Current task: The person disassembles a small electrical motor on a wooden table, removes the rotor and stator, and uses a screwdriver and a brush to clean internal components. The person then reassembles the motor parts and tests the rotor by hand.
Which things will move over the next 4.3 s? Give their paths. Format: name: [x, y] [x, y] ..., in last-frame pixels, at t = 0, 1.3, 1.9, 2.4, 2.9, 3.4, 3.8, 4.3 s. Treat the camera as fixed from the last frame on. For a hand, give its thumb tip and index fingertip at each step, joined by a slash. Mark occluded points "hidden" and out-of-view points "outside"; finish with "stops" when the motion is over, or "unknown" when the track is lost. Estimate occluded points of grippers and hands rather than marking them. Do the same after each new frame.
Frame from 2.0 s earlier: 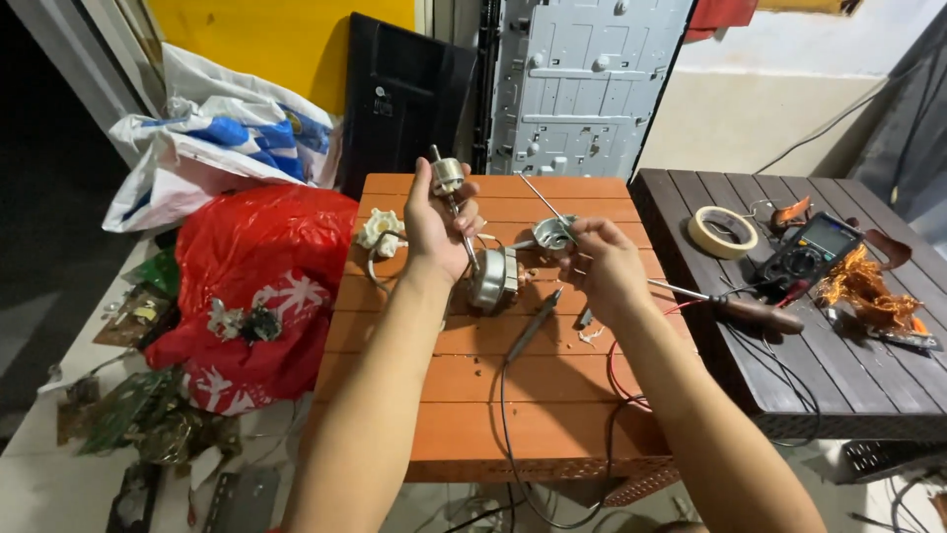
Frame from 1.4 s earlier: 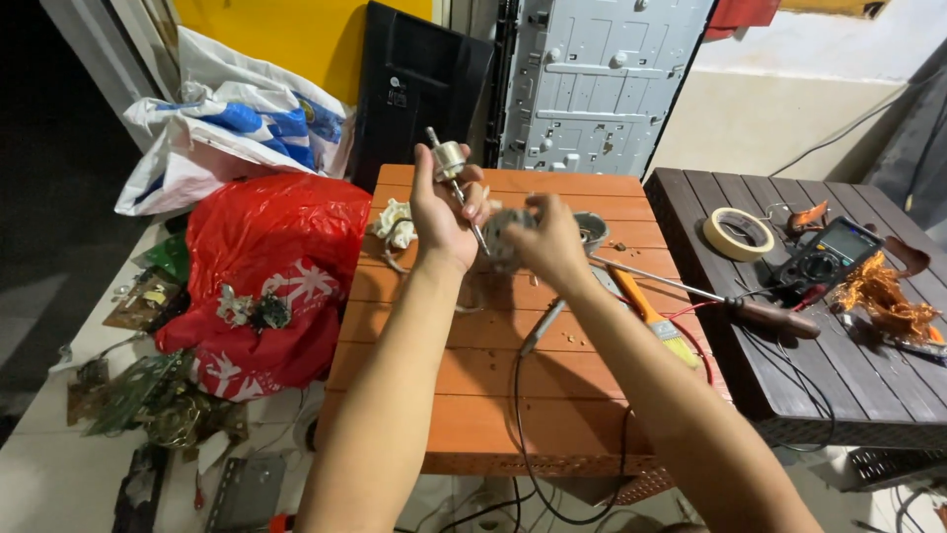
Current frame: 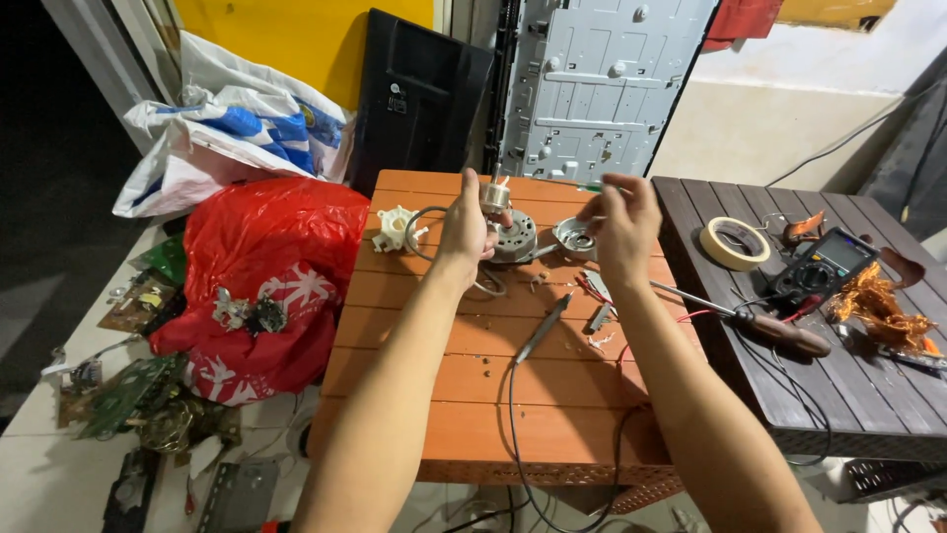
metal rotor with shaft: [494, 197] [485, 188] [492, 191] [525, 222] [516, 213] [501, 203] [517, 211] [476, 183]
small green-handled screwdriver: [589, 187] [554, 236] [538, 227] [550, 250] [541, 249] [548, 243] [544, 246] [522, 266]
small white plastic bushing: hidden [481, 203] [486, 206] [490, 214] [494, 221] [498, 229] hidden hidden
left hand: [470, 167]/[501, 197] [454, 165]/[505, 195] [472, 160]/[505, 190] [523, 180]/[527, 228] [514, 175]/[525, 225] [497, 172]/[517, 204] [518, 184]/[528, 217] [452, 156]/[493, 187]
right hand: [609, 191]/[604, 177] [545, 234]/[538, 231] [539, 235]/[533, 241] [557, 240]/[546, 259] [544, 246]/[549, 262] [525, 247]/[521, 221] [524, 249]/[518, 229] [503, 270]/[492, 256]

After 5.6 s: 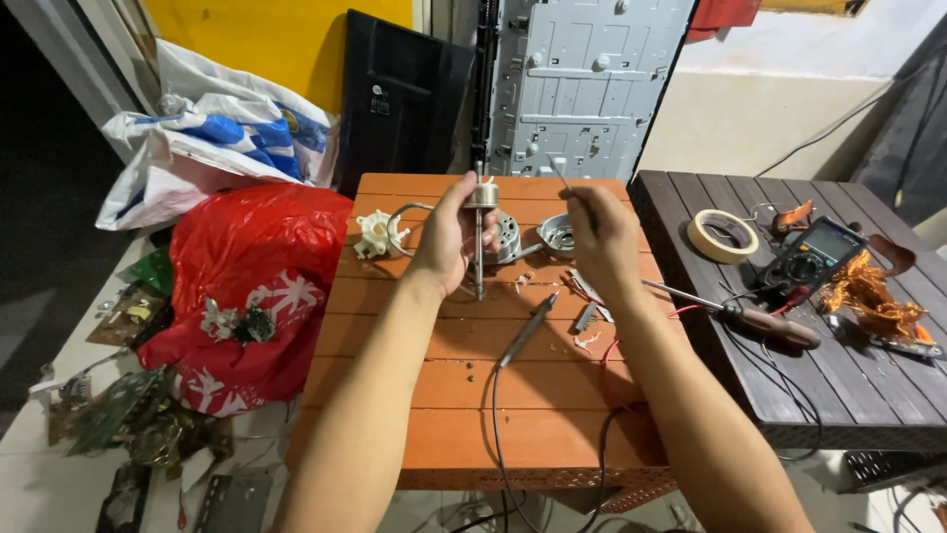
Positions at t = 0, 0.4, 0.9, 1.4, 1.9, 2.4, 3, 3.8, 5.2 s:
metal rotor with shaft: [481, 195] [501, 205] [458, 184] [465, 196] [468, 201] [488, 221] [523, 233] stops
small green-handled screwdriver: [579, 200] [556, 213] [540, 301] [477, 334] stops
flat metal blade: [583, 287] [583, 287] [583, 287] [583, 287] [563, 283] [568, 223] [565, 217] [561, 218] [557, 201]
left hand: [468, 167]/[494, 196] [483, 172]/[521, 208] [442, 158]/[462, 189] [466, 166]/[465, 187] [459, 165]/[467, 192] [448, 172]/[499, 224] [540, 246]/[526, 227] [535, 254]/[527, 231] [541, 256]/[522, 223]
right hand: [571, 204]/[561, 194] [538, 223]/[536, 230] [550, 248]/[560, 254] [577, 284]/[592, 277] [567, 294]/[576, 284] [562, 224]/[554, 218] [560, 216]/[559, 208] [557, 218]/[554, 208] [562, 217]/[567, 201]

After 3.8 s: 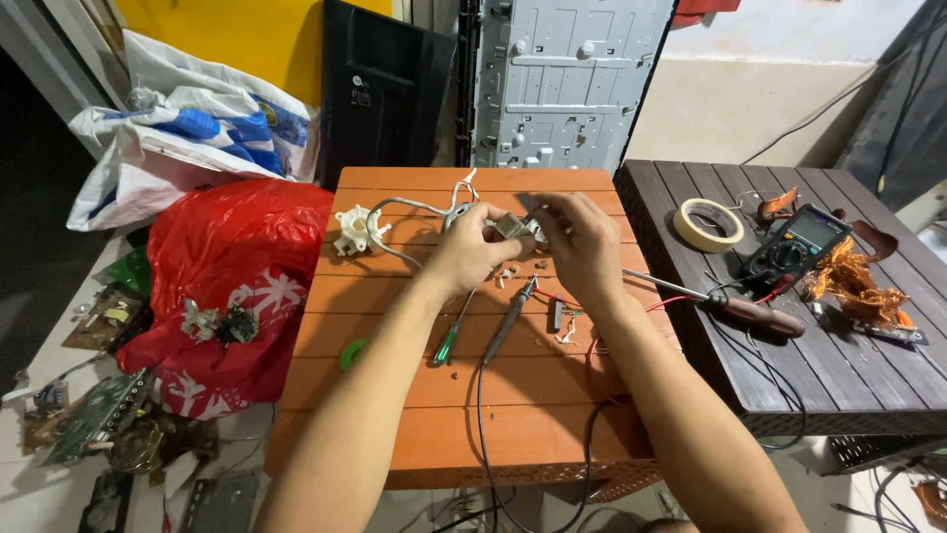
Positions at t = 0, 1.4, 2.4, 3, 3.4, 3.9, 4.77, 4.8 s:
flat metal blade: [534, 209] [533, 191] [534, 188] [539, 192] [534, 195] [526, 198] [535, 189] [539, 188]
left hand: [521, 246]/[512, 222] [527, 247]/[507, 214] [532, 244]/[508, 207] [536, 241]/[509, 203] [537, 239]/[508, 205] [540, 241]/[508, 204] [526, 234]/[503, 204] [524, 234]/[501, 205]

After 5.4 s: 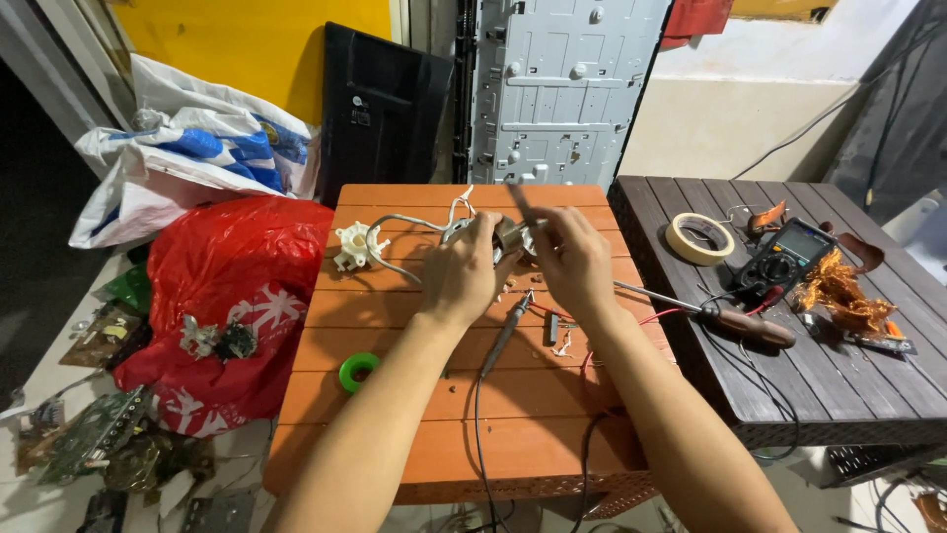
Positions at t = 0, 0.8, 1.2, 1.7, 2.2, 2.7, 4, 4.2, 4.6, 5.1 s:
flat metal blade: [525, 210] [544, 205] [533, 211] [518, 216] [518, 216] [528, 208] [531, 207] [517, 218] [517, 213] [534, 204]
right hand: [538, 227]/[529, 214] [552, 222]/[550, 210] [539, 226]/[542, 222] [530, 237]/[531, 220] [535, 237]/[531, 222] [543, 231]/[536, 218] [545, 227]/[539, 219] [534, 235]/[531, 224] [536, 232]/[532, 221] [550, 220]/[545, 212]

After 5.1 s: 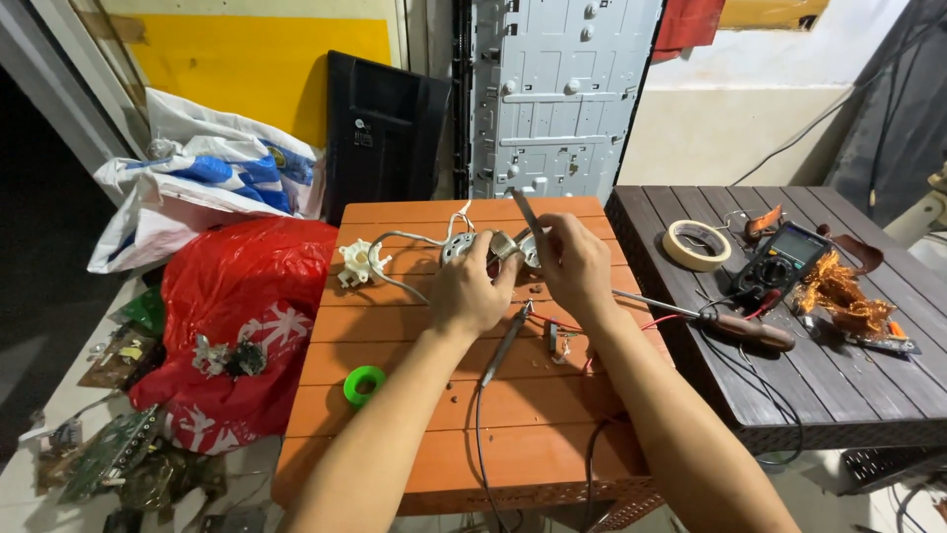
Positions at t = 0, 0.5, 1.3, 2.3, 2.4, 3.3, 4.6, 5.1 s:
metal rotor with shaft: [503, 246] [504, 249] [499, 253] [488, 248] [480, 242] [408, 209] [453, 206] [447, 202]
flat metal blade: [528, 216] [527, 216] [528, 219] [534, 221] [544, 227] [511, 295] stops
small white plastic bushing: hidden hidden hidden hidden hidden [576, 259] [556, 222] [530, 232]
left hand: [520, 258]/[499, 243] [522, 255]/[509, 256] [515, 253]/[503, 260] [503, 244]/[493, 252] [495, 238]/[484, 241] [377, 203]/[421, 204] [439, 199]/[456, 206] [445, 198]/[439, 201]
right hand: [543, 231]/[538, 224] [544, 231]/[540, 222] [545, 234]/[540, 223] [544, 235]/[546, 223] [558, 237]/[557, 227] [612, 229]/[608, 219] [567, 214]/[551, 218] [540, 225]/[526, 229]

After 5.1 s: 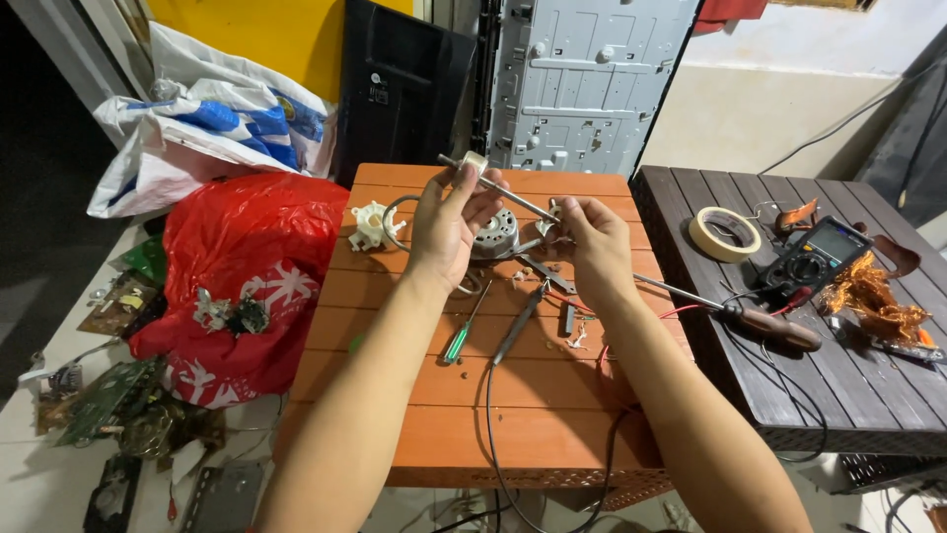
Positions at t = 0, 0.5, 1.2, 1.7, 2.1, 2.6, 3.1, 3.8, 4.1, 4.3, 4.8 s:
metal rotor with shaft: [472, 167] [458, 164] [462, 166] [491, 175] [477, 171] [481, 172] [480, 178] [436, 167] [444, 169] [445, 168] [472, 176]
small white plastic bushing: [558, 206] [554, 195] [568, 189] [552, 198] [546, 190] [548, 192] [549, 190] [501, 158] [512, 160] [514, 161] [541, 184]
left hand: [471, 162]/[463, 166] [457, 158]/[452, 163] [462, 162]/[463, 167] [496, 174]/[490, 171] [476, 164]/[481, 173] [479, 163]/[483, 175] [477, 166]/[482, 179] [425, 156]/[440, 171] [436, 156]/[448, 176] [438, 156]/[448, 175] [469, 169]/[471, 181]
right hand: [569, 200]/[552, 203] [566, 200]/[567, 189] [568, 203]/[578, 189] [545, 214]/[558, 199] [580, 202]/[567, 178] [588, 198]/[598, 159] [579, 202]/[570, 169] [484, 323]/[487, 307] [485, 321]/[491, 309] [527, 233]/[528, 229] [571, 198]/[584, 190]

